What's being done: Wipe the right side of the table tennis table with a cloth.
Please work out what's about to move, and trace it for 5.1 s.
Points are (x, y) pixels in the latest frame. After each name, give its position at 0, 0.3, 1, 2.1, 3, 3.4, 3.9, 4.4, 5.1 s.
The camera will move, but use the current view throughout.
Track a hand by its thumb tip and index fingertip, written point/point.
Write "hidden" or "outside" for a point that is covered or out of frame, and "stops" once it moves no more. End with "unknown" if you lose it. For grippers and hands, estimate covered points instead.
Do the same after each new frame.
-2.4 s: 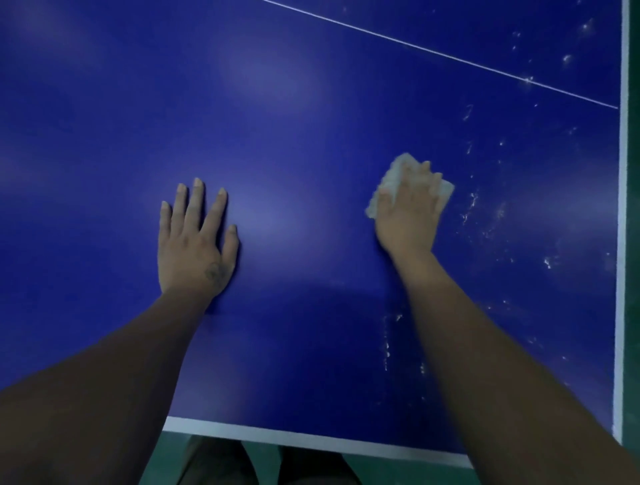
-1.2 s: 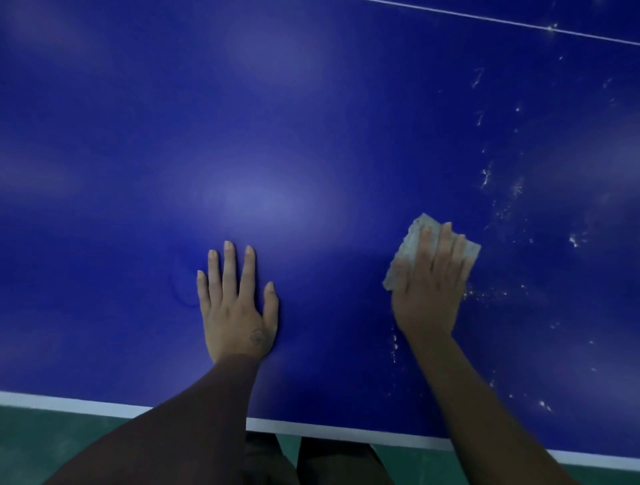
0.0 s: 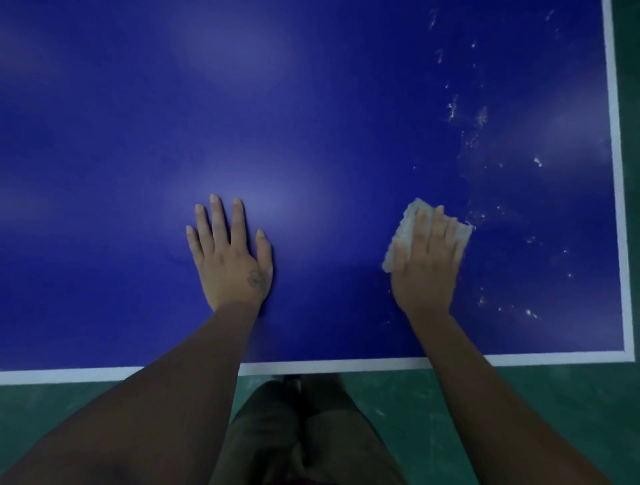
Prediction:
light blue-grey cloth: (427, 243) (357, 294) (397, 331) (478, 310) (474, 233) (470, 268) (542, 290) (503, 261) (492, 206)
left hand: (256, 230)/(228, 198) (266, 243)/(243, 211) (291, 289)/(271, 250) (376, 242)/(345, 209) (370, 241)/(345, 208) (370, 241)/(346, 207) (370, 240)/(346, 207) (367, 239)/(346, 207) (362, 239)/(344, 207)
right hand: (407, 240)/(431, 212) (334, 297)/(345, 261) (374, 333)/(384, 298) (455, 309)/(470, 277) (452, 237)/(459, 203) (442, 272)/(458, 235) (514, 295)/(527, 260) (478, 268)/(485, 231) (468, 211)/(479, 175)

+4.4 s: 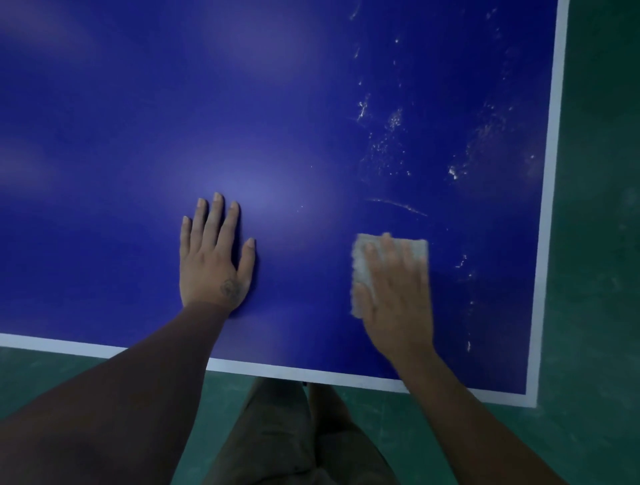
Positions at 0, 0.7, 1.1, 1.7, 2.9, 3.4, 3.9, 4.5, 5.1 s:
light blue-grey cloth: (390, 277) (386, 217) (320, 251) (345, 244) (390, 137) (405, 89) (386, 26) outside outside
left hand: (244, 237)/(225, 201) (239, 236)/(224, 200) (238, 237)/(223, 202) (238, 238)/(223, 203) (274, 115)/(251, 86) (271, 116)/(251, 87) stops
right hand: (363, 282)/(377, 243) (360, 219)/(377, 182) (292, 256)/(309, 217) (317, 248)/(333, 209) (365, 139)/(386, 103) (382, 91)/(404, 57) (361, 31)/outside outside outside

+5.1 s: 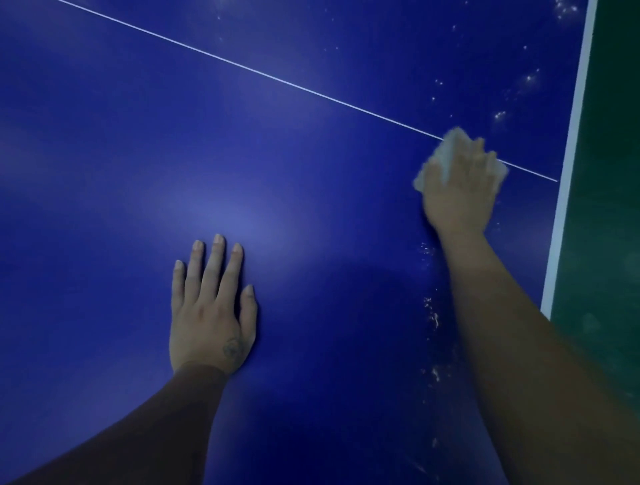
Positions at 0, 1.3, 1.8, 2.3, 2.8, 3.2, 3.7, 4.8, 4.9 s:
light blue-grey cloth: (461, 171) (450, 289) (382, 319) (413, 371) (465, 409) (449, 442) (396, 475) outside outside
left hand: (243, 284)/(227, 244) (245, 285)/(227, 245) (247, 287)/(229, 248) (254, 310)/(235, 270) (292, 443)/(277, 397) (290, 446)/(277, 398) (290, 445)/(276, 397) outside/(284, 458) outside/(285, 459)
right hand: (438, 163)/(467, 140) (425, 286)/(453, 253) (353, 321)/(375, 281) (385, 365)/(415, 329) (437, 399)/(473, 368) (419, 442)/(433, 397) (364, 480)/(379, 430) outside outside

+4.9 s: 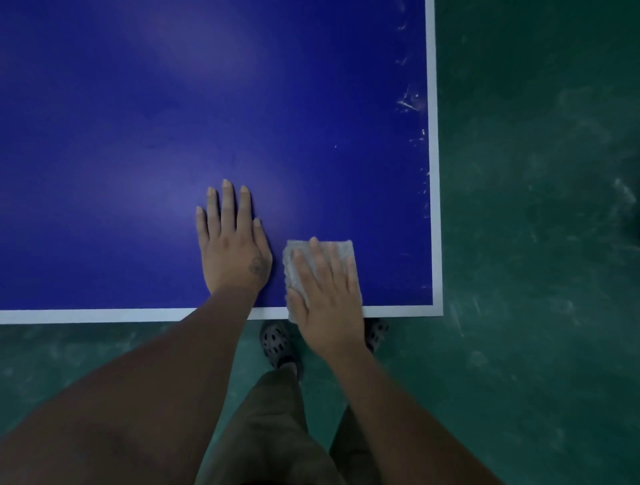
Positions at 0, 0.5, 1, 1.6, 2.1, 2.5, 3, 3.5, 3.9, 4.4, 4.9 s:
light blue-grey cloth: (322, 281) (378, 286) (424, 259) (414, 216) (408, 240) (436, 199) (421, 167) (345, 149) (399, 121) (429, 107) (388, 92)
left hand: (252, 219)/(236, 187) (254, 218)/(237, 189) (309, 223)/(268, 208) (307, 222)/(268, 206) (306, 222)/(268, 205) (307, 220)/(269, 205) (309, 219)/(268, 204) (301, 223)/(267, 204) (302, 223)/(267, 205) (303, 221)/(267, 203) (306, 215)/(269, 203)
right hand: (294, 287)/(303, 248) (354, 289)/(363, 252) (400, 265)/(408, 227) (395, 227)/(389, 193) (388, 256)/(380, 219) (418, 210)/(413, 178) (402, 181)/(400, 143) (330, 166)/(315, 131) (381, 135)/(380, 98) (411, 120)/(408, 84) (373, 108)/(356, 74)

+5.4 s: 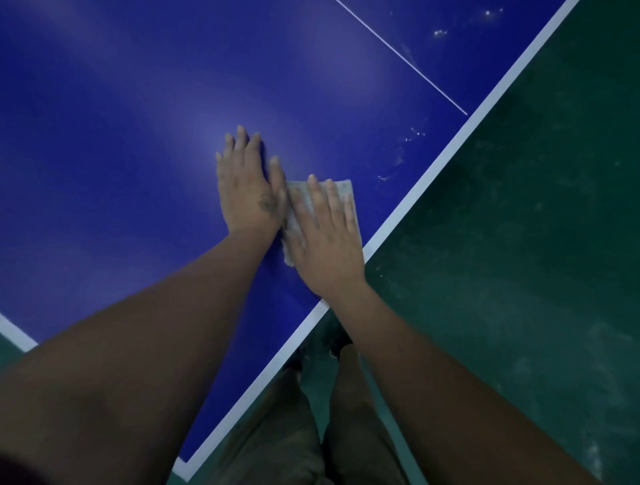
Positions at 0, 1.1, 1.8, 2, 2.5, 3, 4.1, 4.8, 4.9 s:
light blue-grey cloth: (321, 222) (380, 165) (334, 253) (392, 241) (340, 255) (431, 118) (402, 8) (462, 13) outside
left hand: (269, 158)/(250, 135) (267, 162)/(246, 132) (267, 162)/(247, 133) (268, 162)/(247, 133) (268, 161)/(246, 132) (269, 162)/(249, 132) (346, 98)/(306, 83) stops
right hand: (291, 226)/(300, 185) (357, 169)/(369, 130) (309, 267)/(314, 224) (369, 247)/(378, 212) (320, 267)/(321, 227) (405, 124)/(422, 89) (380, 15)/outside (441, 23)/outside (436, 3)/outside

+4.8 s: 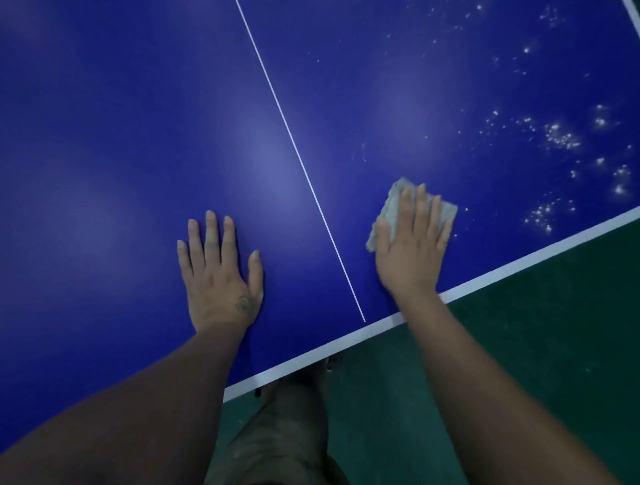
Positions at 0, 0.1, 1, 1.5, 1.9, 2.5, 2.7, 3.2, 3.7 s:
light blue-grey cloth: (411, 222) (415, 204) (340, 206) (370, 194) (438, 219) (480, 232) (477, 220) (460, 111) (468, 137)
left hand: (250, 251)/(218, 219) (251, 250)/(218, 219) (250, 252)/(218, 219) (250, 251)/(219, 218) (250, 253)/(219, 225) (366, 247)/(332, 223) stops
right hand: (386, 221)/(414, 192) (390, 202)/(419, 175) (315, 216)/(324, 173) (346, 203)/(359, 161) (415, 230)/(417, 191) (457, 243)/(459, 203) (451, 229)/(461, 190) (439, 119)/(448, 84) (448, 148)/(445, 111)

